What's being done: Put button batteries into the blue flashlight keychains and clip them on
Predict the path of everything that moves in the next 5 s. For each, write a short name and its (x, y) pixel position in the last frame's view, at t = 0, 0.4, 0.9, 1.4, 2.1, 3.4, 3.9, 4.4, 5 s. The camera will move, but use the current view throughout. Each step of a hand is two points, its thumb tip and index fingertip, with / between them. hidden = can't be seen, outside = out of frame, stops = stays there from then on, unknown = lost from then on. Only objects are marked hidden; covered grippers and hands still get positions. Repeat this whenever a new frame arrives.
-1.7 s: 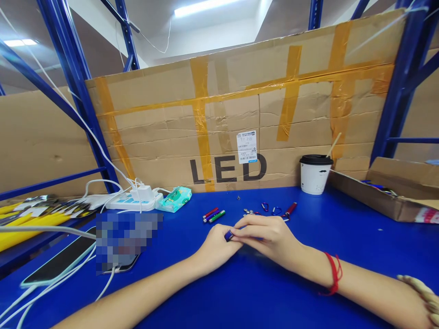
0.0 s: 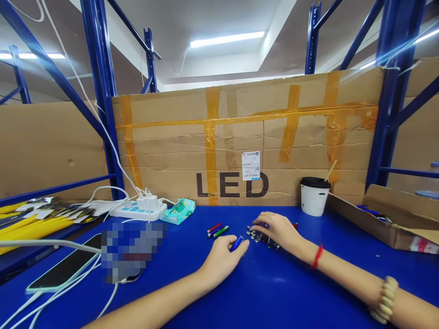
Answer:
blue flashlight body: (236, 244) (240, 238) (245, 243) (247, 245) (249, 253) (246, 248) (242, 243) (247, 254) (245, 254)
small metal flashlight end cap: hidden (253, 230) (254, 231) (256, 243) (257, 251) (254, 246) (252, 242) (258, 254) (253, 253)
left hand: (250, 240)/(236, 253) (245, 238)/(247, 242) (248, 244)/(251, 243) (249, 244)/(253, 244) (250, 256)/(256, 255) (248, 249)/(255, 253) (245, 242)/(252, 245) (250, 255)/(250, 258) (246, 254)/(246, 258)
right hand: (252, 226)/(252, 226) (258, 228)/(249, 228) (254, 229)/(252, 233) (255, 242)/(258, 249) (252, 249)/(264, 266) (252, 240)/(257, 264) (257, 242)/(253, 240) (257, 252)/(257, 252) (251, 252)/(252, 255)

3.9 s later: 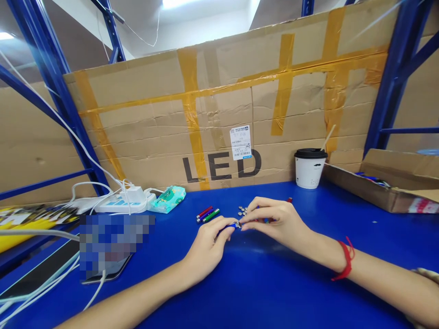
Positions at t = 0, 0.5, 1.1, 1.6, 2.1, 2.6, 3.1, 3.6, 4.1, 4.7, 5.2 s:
blue flashlight body: (230, 227) (235, 238) (233, 238) (233, 234) (233, 234) (233, 241) (232, 235) (232, 232) (233, 239) (234, 239) (229, 229)
small metal flashlight end cap: (239, 225) (245, 237) (241, 236) (242, 229) (242, 231) (242, 239) (241, 233) (242, 229) (241, 237) (243, 237) (239, 226)
left hand: (232, 225)/(241, 228) (237, 239)/(238, 241) (234, 238)/(234, 241) (239, 235)/(236, 238) (238, 235)/(237, 238) (237, 243)/(237, 247) (237, 237)/(236, 240) (238, 232)/(241, 233) (238, 241)/(238, 244) (239, 240)/(244, 242) (235, 229)/(239, 229)
right hand: (244, 224)/(240, 223) (244, 236)/(246, 235) (239, 235)/(241, 238) (239, 229)/(244, 235) (240, 231)/(243, 233) (238, 241)/(245, 244) (236, 232)/(245, 241) (239, 231)/(244, 236) (242, 233)/(249, 247) (238, 239)/(248, 256) (240, 231)/(240, 221)

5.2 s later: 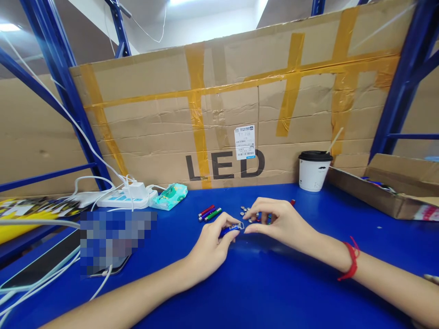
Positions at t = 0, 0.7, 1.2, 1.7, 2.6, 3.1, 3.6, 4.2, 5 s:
blue flashlight body: (232, 228) (236, 237) (234, 238) (235, 238) (235, 239) (237, 231) stops
small metal flashlight end cap: (242, 226) (246, 236) (245, 236) (246, 236) (246, 237) (246, 228) stops
left hand: (238, 229)/(242, 229) (243, 239)/(241, 240) (243, 241)/(243, 241) (243, 241)/(242, 239) (243, 240)/(242, 241) (241, 236)/(246, 233) (241, 233)/(250, 233) (243, 233)/(249, 230) (243, 234)/(249, 236)
right hand: (244, 231)/(243, 221) (245, 236)/(249, 237) (245, 238)/(249, 237) (245, 237)/(249, 236) (245, 238)/(248, 238) (244, 229)/(247, 230) (246, 229)/(252, 231) (244, 228)/(251, 226) (245, 230)/(251, 227)

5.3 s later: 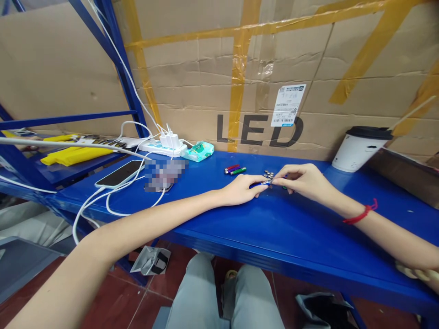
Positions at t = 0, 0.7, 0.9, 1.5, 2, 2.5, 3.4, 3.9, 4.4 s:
blue flashlight body: (263, 184) (264, 187) (264, 189) (263, 189) (264, 187) (260, 187) (264, 183) (255, 175) (263, 184)
small metal flashlight end cap: (270, 182) (273, 188) (272, 189) (272, 189) (272, 188) (267, 187) (273, 181) (264, 175) (272, 184)
left hand: (269, 186)/(273, 190) (269, 190)/(275, 191) (269, 191)/(274, 191) (269, 191)/(274, 193) (268, 190)/(272, 191) (264, 189)/(265, 192) (267, 187)/(272, 187) (265, 175)/(266, 180) (269, 186)/(274, 189)
right hand: (271, 181)/(274, 183) (273, 188)/(276, 190) (273, 190)/(276, 191) (273, 191)/(275, 193) (272, 189)/(274, 191) (269, 186)/(274, 199) (275, 176)/(280, 198) (273, 178)/(270, 175) (279, 181)/(275, 183)

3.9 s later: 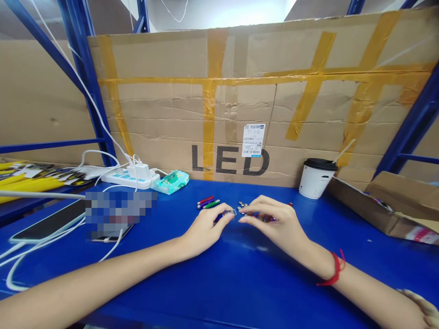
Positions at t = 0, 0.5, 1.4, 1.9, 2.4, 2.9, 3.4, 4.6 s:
blue flashlight body: (225, 214) (233, 225) (234, 229) (230, 223) (219, 212) (221, 214) (223, 218) (223, 220)
small metal flashlight end cap: (234, 213) (242, 225) (241, 228) (241, 222) (261, 241) (248, 227) hidden hidden
left hand: (234, 214)/(237, 219) (239, 228)/(245, 229) (234, 231)/(242, 231) (236, 225)/(241, 227) (228, 209)/(228, 212) (232, 212)/(231, 214) (235, 215)/(234, 219) (236, 218)/(234, 223)
right hand: (241, 219)/(239, 214) (248, 222)/(245, 224) (237, 227)/(240, 231) (240, 213)/(244, 218) (261, 191)/(261, 195) (247, 230)/(246, 229) (251, 208)/(246, 206) (248, 213)/(244, 213)

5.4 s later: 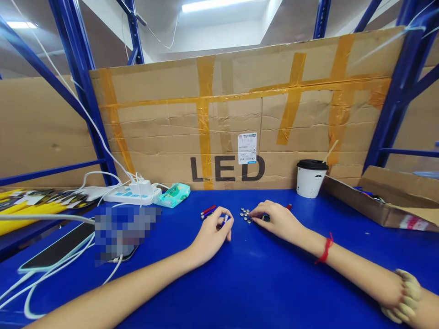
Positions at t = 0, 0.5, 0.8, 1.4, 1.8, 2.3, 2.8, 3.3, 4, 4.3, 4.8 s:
blue flashlight body: (224, 220) (222, 217) (220, 213) (219, 213) (219, 212) (232, 221) (235, 224) (239, 234) stops
small metal flashlight end cap: hidden hidden hidden hidden hidden (243, 216) (244, 222) (248, 231) (247, 230) stops
left hand: (235, 218)/(233, 221) (231, 215)/(234, 216) (228, 212)/(231, 213) (229, 211)/(232, 212) (228, 208)/(233, 209) (237, 221)/(243, 218) (239, 224)/(243, 225) (244, 237)/(242, 239) (244, 235)/(243, 238) (243, 235)/(243, 237) (240, 233)/(246, 231)
right hand: (255, 218)/(249, 218) (252, 217)/(245, 212) (251, 215)/(243, 210) (251, 214)/(244, 214) (249, 219)/(243, 216) (245, 214)/(239, 203) (245, 221)/(241, 207) (247, 232)/(249, 233) (246, 231)/(251, 236) (245, 233)/(250, 237) (241, 234)/(249, 239)

